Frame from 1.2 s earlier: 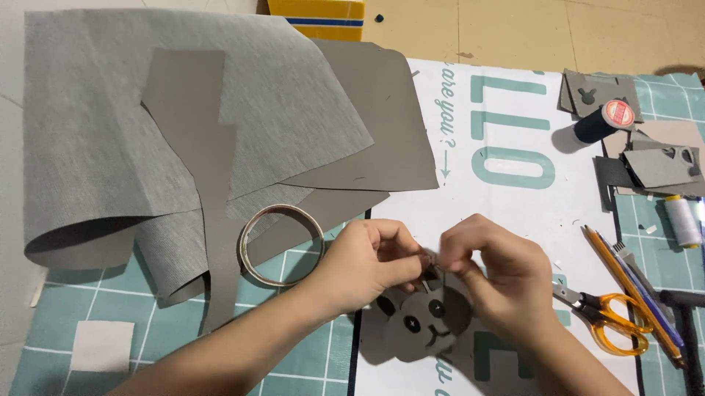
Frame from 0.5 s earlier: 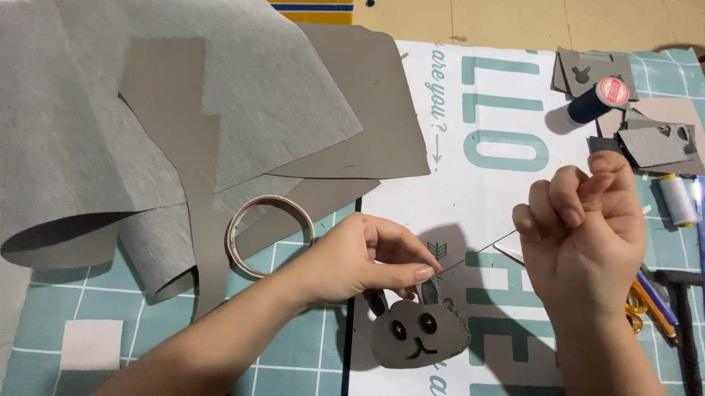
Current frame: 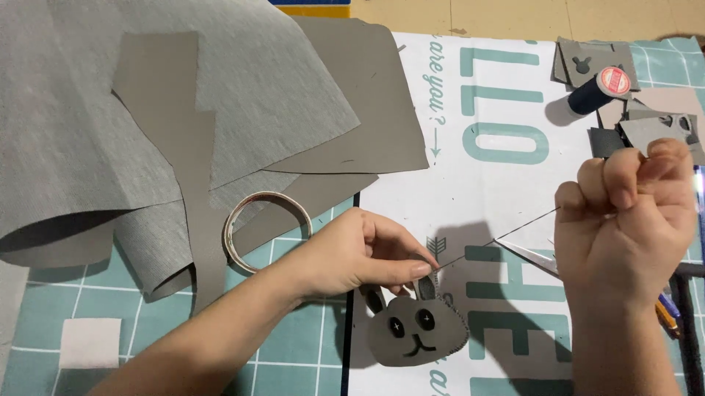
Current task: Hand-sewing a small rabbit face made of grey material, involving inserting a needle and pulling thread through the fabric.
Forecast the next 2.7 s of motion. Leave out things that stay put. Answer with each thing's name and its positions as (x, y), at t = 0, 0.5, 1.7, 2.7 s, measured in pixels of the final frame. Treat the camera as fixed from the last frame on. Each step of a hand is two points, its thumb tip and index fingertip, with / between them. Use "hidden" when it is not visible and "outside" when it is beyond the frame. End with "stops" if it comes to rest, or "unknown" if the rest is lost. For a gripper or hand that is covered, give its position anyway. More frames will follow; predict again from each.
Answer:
grey fabric rabbit face: (415, 328) (410, 289) (403, 269) (409, 270)
sewing needle with black thread: (520, 228) (487, 208) (447, 207) (452, 211)
left hand: (425, 271)/(434, 270) (415, 236)/(418, 243) (395, 203)/(402, 212) (402, 207)/(412, 219)
right hand: (604, 190)/(654, 172) (571, 146)/(572, 150) (472, 163)/(463, 159) (471, 165)/(459, 168)

